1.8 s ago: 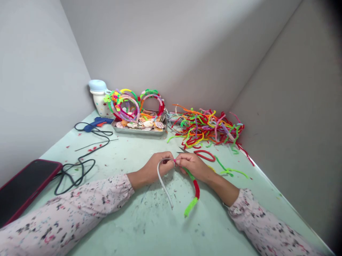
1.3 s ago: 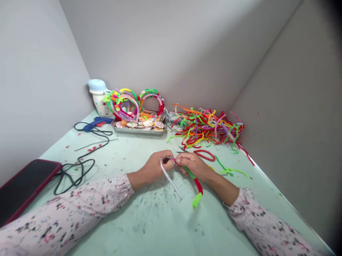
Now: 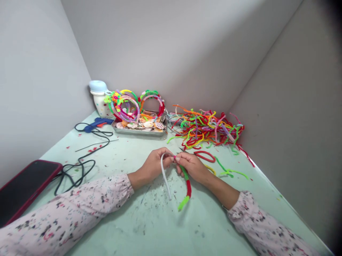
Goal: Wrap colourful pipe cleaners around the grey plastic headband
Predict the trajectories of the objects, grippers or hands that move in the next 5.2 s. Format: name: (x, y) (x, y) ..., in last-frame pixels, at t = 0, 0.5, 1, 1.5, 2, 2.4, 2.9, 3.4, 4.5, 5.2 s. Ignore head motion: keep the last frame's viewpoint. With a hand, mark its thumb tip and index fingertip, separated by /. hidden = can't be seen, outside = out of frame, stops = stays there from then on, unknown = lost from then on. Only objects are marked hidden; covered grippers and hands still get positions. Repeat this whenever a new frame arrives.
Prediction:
pink pipe cleaner: (175, 158) (175, 158) (175, 159) (175, 160) (176, 163) (178, 166) (178, 162) (174, 152) (175, 150) (175, 153)
left hand: (175, 159)/(174, 160) (175, 160)/(175, 161) (175, 160)/(176, 162) (174, 161)/(176, 162) (172, 163)/(176, 164) (173, 165)/(174, 167) (173, 159)/(175, 157) (174, 157)/(175, 160) stops
right hand: (177, 159)/(177, 165) (177, 159)/(177, 165) (178, 159)/(178, 166) (179, 160)/(180, 168) (180, 161)/(182, 169) (180, 163)/(182, 171) (179, 159)/(179, 167) (179, 156)/(180, 166) (177, 158)/(178, 167) (176, 159)/(178, 168)

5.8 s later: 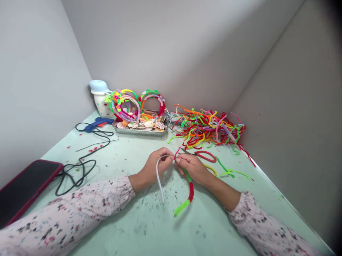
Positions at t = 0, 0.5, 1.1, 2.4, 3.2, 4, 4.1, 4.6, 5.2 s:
pink pipe cleaner: (176, 154) (177, 154) (177, 157) (176, 159) (176, 158) (182, 165) stops
right hand: (177, 159)/(179, 167) (177, 160)/(178, 168) (178, 161)/(179, 167) (178, 161)/(180, 167) (178, 158)/(178, 158) (182, 161)/(180, 163) stops

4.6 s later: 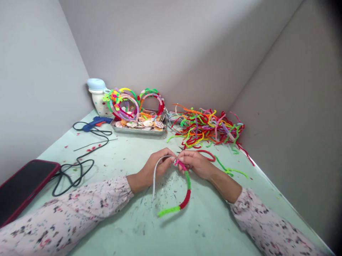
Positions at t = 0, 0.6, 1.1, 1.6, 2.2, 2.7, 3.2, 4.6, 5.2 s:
pink pipe cleaner: (180, 164) (180, 164) (178, 163) (177, 163) (176, 160) (176, 159) (175, 156) (176, 159) (178, 162)

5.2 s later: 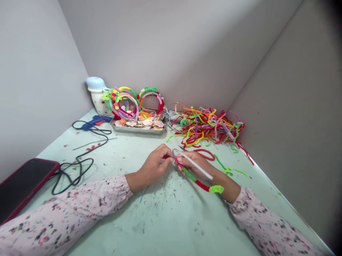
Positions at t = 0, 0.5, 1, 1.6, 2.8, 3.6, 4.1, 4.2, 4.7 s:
partly wrapped grey plastic headband: (178, 162) (178, 163) (179, 165) (180, 161) (175, 159) (174, 157) stops
pink pipe cleaner: (177, 161) (178, 163) (179, 165) (177, 156) (175, 151) stops
left hand: (171, 159)/(174, 162) (174, 159)/(175, 162) (176, 161)/(177, 164) (174, 155)/(174, 150) (171, 156)/(173, 158) (173, 155)/(173, 159) (169, 157)/(174, 158) stops
right hand: (179, 159)/(178, 165) (179, 160)/(180, 167) (181, 163)/(182, 168) (181, 157)/(181, 163) (176, 157)/(177, 163) (176, 158)/(177, 163) (176, 157)/(178, 164) (176, 157)/(178, 164) (175, 158)/(175, 159)

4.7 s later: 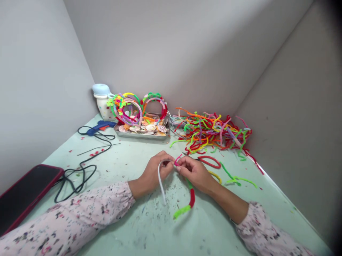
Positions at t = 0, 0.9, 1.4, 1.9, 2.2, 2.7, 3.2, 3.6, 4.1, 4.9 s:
partly wrapped grey plastic headband: (176, 164) (178, 165) (179, 166) (179, 168) (180, 169) (180, 170) (181, 173) (180, 169) stops
pink pipe cleaner: (177, 161) (179, 160) (180, 161) (179, 164) (179, 166) (180, 168) (180, 169) (180, 168) (179, 170) (177, 171)
left hand: (172, 164)/(177, 165) (174, 163)/(177, 164) (173, 164)/(177, 165) (173, 166)/(177, 167) (173, 167)/(178, 168) (173, 168)/(178, 169) (177, 172)/(181, 174) (177, 164)/(177, 167) (178, 164)/(175, 170) (175, 169)/(175, 171)
right hand: (178, 167)/(178, 167) (179, 167)/(178, 163) (180, 167)/(179, 164) (181, 169)/(180, 169) (181, 170)/(180, 169) (182, 172)/(182, 172) (184, 175)/(182, 174) (182, 169)/(180, 169) (182, 171)/(178, 169) (180, 171)/(179, 172)

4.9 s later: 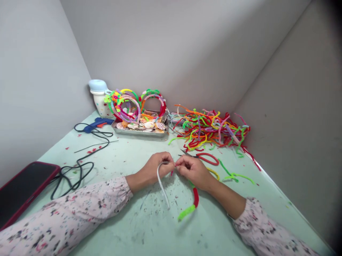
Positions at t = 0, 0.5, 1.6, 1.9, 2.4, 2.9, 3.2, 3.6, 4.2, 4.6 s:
partly wrapped grey plastic headband: (176, 166) (177, 166) (177, 164) (177, 163) (178, 164) (177, 164) (177, 166) (178, 169) (180, 173) (179, 161)
pink pipe cleaner: (175, 167) (176, 165) (176, 163) (177, 163) (177, 163) (175, 163) (176, 165) (178, 168) (180, 172) (178, 160)
left hand: (173, 166)/(173, 168) (172, 167)/(174, 168) (172, 165)/(173, 166) (172, 165)/(173, 166) (171, 166)/(173, 167) (171, 165)/(173, 165) (171, 166)/(174, 167) (172, 170)/(176, 170) (170, 173)/(178, 172) (174, 162)/(173, 161)
right hand: (178, 168)/(177, 168) (178, 167)/(177, 168) (179, 165)/(179, 166) (179, 165)/(179, 166) (179, 165)/(179, 167) (178, 165)/(179, 166) (179, 166)/(180, 167) (182, 169)/(181, 170) (183, 172)/(183, 173) (182, 162)/(182, 163)

